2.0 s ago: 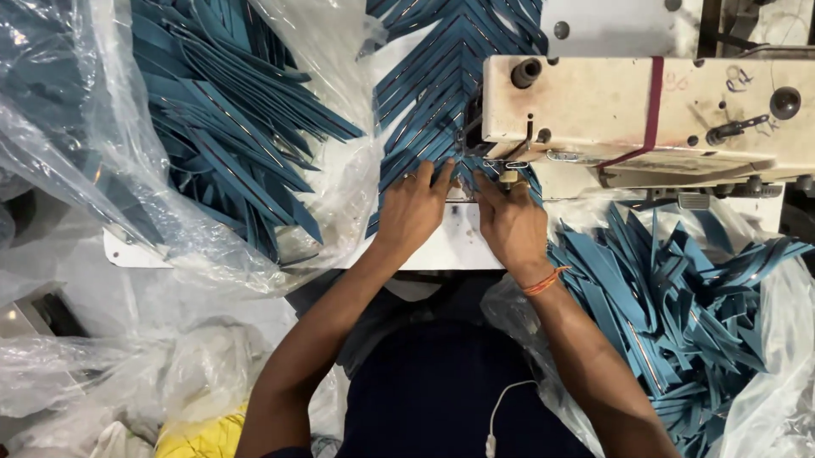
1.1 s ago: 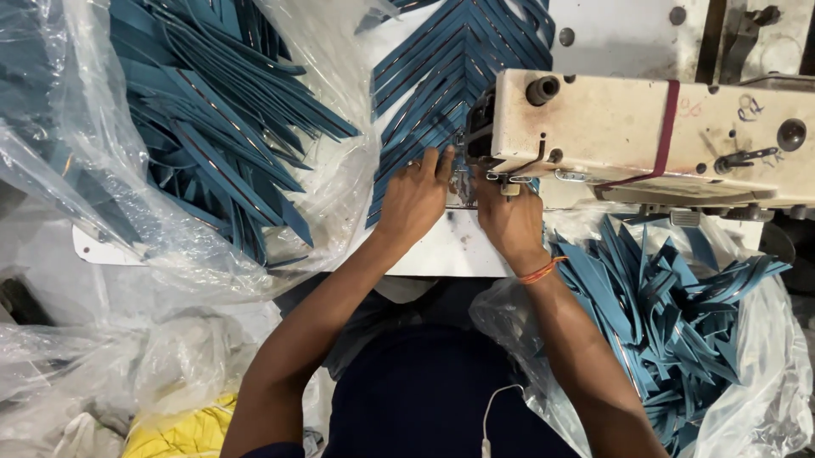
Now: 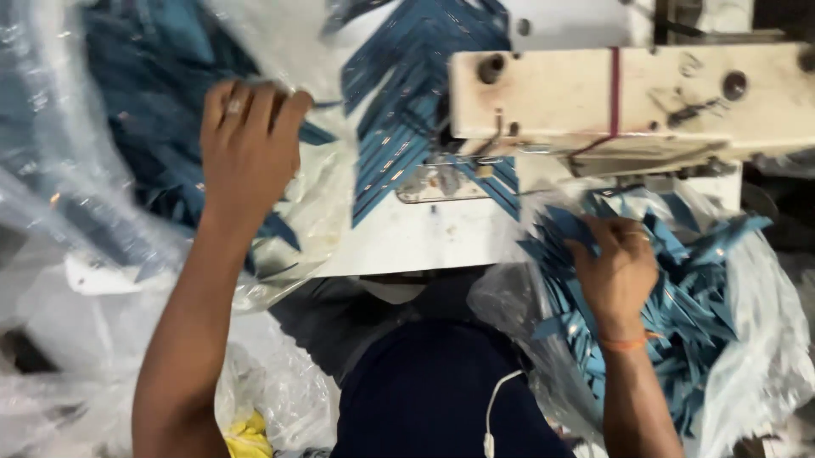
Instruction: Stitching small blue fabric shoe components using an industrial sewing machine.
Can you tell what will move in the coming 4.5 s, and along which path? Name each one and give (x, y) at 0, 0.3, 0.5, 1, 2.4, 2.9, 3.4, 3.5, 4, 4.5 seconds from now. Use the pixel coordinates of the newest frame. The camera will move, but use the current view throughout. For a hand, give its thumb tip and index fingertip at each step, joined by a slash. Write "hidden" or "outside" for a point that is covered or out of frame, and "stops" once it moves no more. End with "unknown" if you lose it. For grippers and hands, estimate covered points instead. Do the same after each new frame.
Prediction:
chain of stitched blue fabric strips: (420, 89) (420, 89) (420, 89) (421, 72) stops
blue fabric strip: (312, 112) (403, 170) (378, 200) (384, 196) hidden hidden hidden hidden hidden hidden
blue fabric strip: hidden (588, 231) (554, 226) (478, 174) hidden hidden hidden hidden hidden hidden
blue fabric strip: hidden hidden hidden hidden hidden (299, 115) (342, 199) (358, 202) (372, 204) (381, 197)
blue fabric strip: hidden hidden hidden hidden hidden hidden hidden (589, 236) (497, 188) (474, 169)
left hand: (297, 112)/(305, 100) (408, 178)/(408, 161) (422, 178)/(425, 160) (414, 185)/(422, 155) (372, 150)/(367, 129) (291, 118)/(285, 119) (411, 173)/(415, 158) (416, 174)/(418, 161) (425, 182)/(423, 157) (414, 180)/(419, 151)
right hand: (569, 240)/(586, 216) (581, 234)/(590, 221) (545, 220)/(545, 208) (460, 190)/(454, 164) (533, 201)/(542, 187) (585, 265)/(605, 255) (590, 235)/(606, 231) (575, 235)/(592, 232) (497, 192)/(505, 180) (454, 167)/(458, 164)

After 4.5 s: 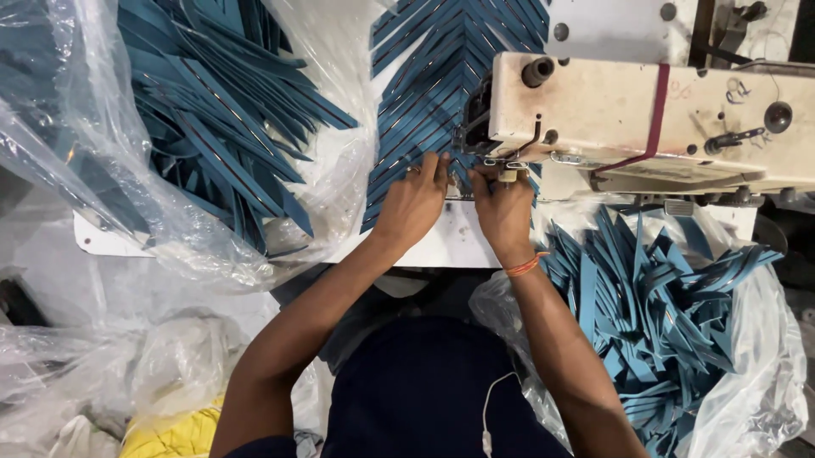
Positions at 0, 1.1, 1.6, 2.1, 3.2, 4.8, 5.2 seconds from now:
chain of stitched blue fabric strips: (451, 81) (443, 63) (452, 60) stops
blue fabric strip: (397, 197) (406, 174) hidden hidden hidden hidden hidden
blue fabric strip: hidden hidden (324, 95) (370, 145) (396, 217) (392, 221) (388, 221)
left hand: (432, 183)/(440, 154) (431, 164)/(433, 136) (336, 121)/(333, 122) (380, 143)/(400, 124) (434, 213)/(431, 198) stops
right hand: (474, 174)/(479, 171) (486, 167)/(495, 165) unknown

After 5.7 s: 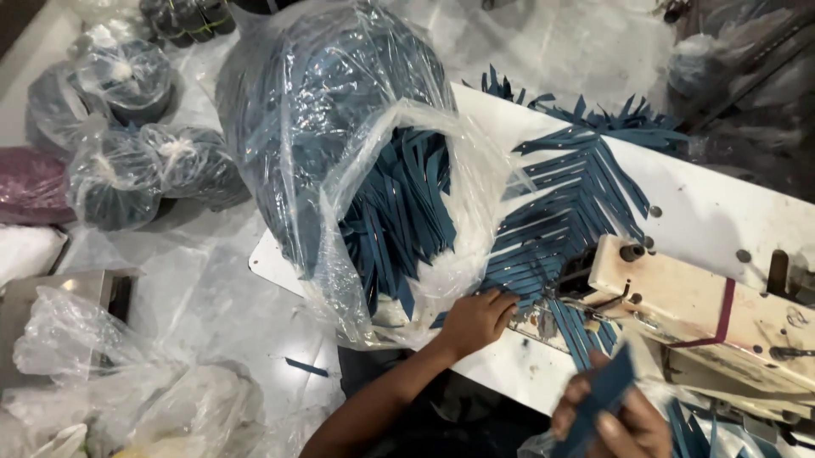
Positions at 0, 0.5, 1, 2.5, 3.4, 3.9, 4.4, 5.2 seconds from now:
chain of stitched blue fabric strips: (573, 214) (573, 214) (573, 214) (554, 225) (549, 222) (552, 229) stops
blue fabric strip: (601, 397) (603, 389) (531, 358) (552, 310) (556, 303) hidden hidden hidden
blue fabric strip: hidden hidden hidden hidden hidden hidden (425, 210) (475, 289)
blue fabric strip: hidden hidden hidden hidden hidden hidden (681, 456) (584, 350)
left hand: (515, 310)/(516, 299) (513, 319)/(513, 308) (507, 314)/(507, 306) (504, 298)/(517, 281) (503, 290)/(518, 267) (467, 242)/(475, 232) (424, 198)/(419, 199) (509, 291)/(512, 281)
right hand: (595, 406)/(591, 352) (597, 377)/(591, 354) (521, 363)/(524, 336) (535, 317)/(542, 301) (535, 302)/(538, 295) (590, 342)/(597, 331) (663, 429)/(674, 427) (584, 360)/(586, 348)

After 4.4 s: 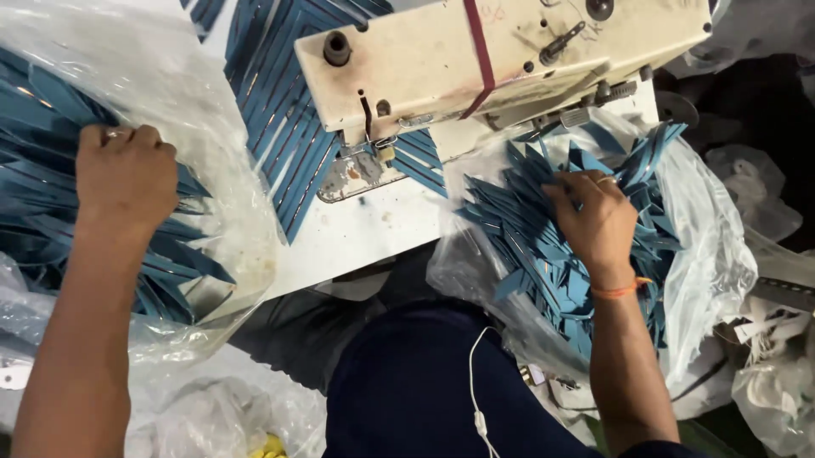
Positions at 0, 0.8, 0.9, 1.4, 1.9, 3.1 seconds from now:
chain of stitched blue fabric strips: (290, 83) (290, 83) (290, 83) (290, 83) (286, 92) (130, 113)
blue fabric strip: (172, 172) (299, 211) (304, 219) (312, 207) (310, 207) hidden
blue fabric strip: (573, 197) (441, 175) (401, 167) (388, 165) (387, 163) hidden
left hand: (152, 162)/(150, 166) (331, 182)/(326, 168) (335, 178)/(331, 171) (337, 171)/(334, 172) (338, 176)/(327, 158) (136, 234)/(111, 226)
right hand: (548, 185)/(557, 174) (448, 185)/(441, 173) (408, 182)/(394, 169) (367, 183)/(356, 163) (365, 170)/(352, 155) (555, 187)/(562, 179)

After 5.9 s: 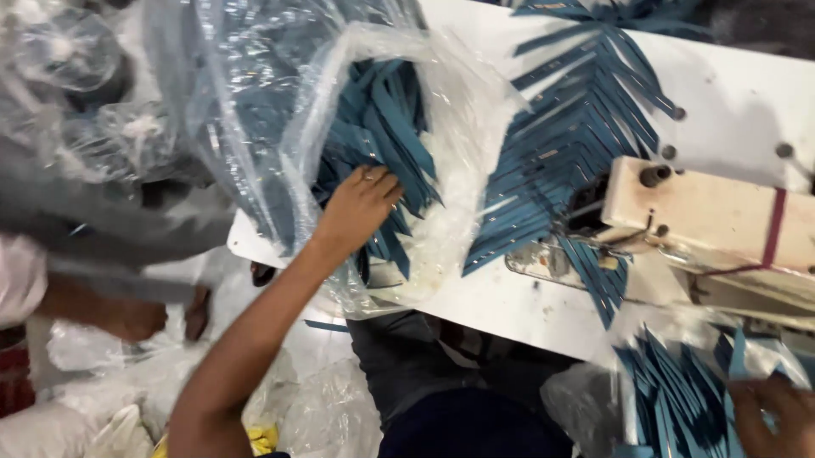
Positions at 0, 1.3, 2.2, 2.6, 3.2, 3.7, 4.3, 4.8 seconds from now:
chain of stitched blue fabric strips: (576, 146) (578, 175) (562, 164) stops
blue fabric strip: (388, 193) (480, 265) (479, 252) hidden hidden hidden hidden hidden
blue fabric strip: (768, 417) (569, 273) (569, 261) hidden hidden hidden hidden hidden
blue fabric strip: hidden hidden hidden hidden (411, 182) (457, 268) (472, 262) (477, 262)
blue fabric strip: hidden hidden hidden hidden hidden hidden (648, 346) (569, 273)
left hand: (384, 201)/(395, 187) (511, 269)/(523, 245) (518, 258)/(526, 229) (508, 234)/(509, 221) (404, 195)/(418, 189) (494, 271)/(501, 254) (507, 262)/(520, 246) (510, 259)/(523, 238)
right hand: (726, 388)/(737, 384) (542, 280)/(552, 262) (542, 258)/(548, 252) (559, 267)/(571, 262) (676, 406)/(696, 395) (692, 424)/(723, 425) (641, 355)/(658, 346) (548, 274)/(558, 260)

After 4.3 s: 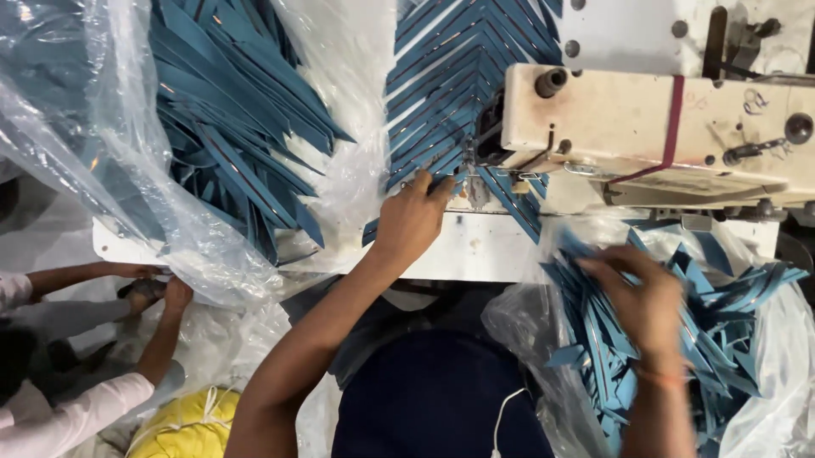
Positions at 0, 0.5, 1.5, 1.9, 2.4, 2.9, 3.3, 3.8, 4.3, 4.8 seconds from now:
blue fabric strip: (405, 210) (410, 209) (412, 197) (414, 189) hidden hidden hidden hidden hidden hidden
blue fabric strip: (588, 254) (504, 200) (502, 189) (505, 184) hidden hidden hidden hidden hidden hidden
blue fabric strip: hidden hidden hidden hidden hidden (310, 109) (265, 143) (267, 122) (404, 193) (416, 193)
blue fabric strip: hidden hidden hidden hidden (622, 267) (538, 225) (505, 200) (513, 200) (505, 184) (499, 188)
left hand: (441, 201)/(451, 182) (444, 198)/(452, 172) (443, 191)/(453, 161) (446, 185)/(454, 154) (329, 137)/(332, 122) (348, 128)/(360, 123) (337, 155)/(338, 134) (282, 123)/(285, 97) (429, 195)/(442, 171) (448, 188)/(458, 167)
right hand: (583, 266)/(598, 252) (484, 206)/(491, 189) (482, 193)/(488, 176) (484, 182)/(486, 170) (600, 261)/(633, 261) (546, 241)/(549, 220) (497, 217)/(507, 214) (513, 214)/(511, 207) (499, 208)/(497, 186) (483, 187)/(489, 179)

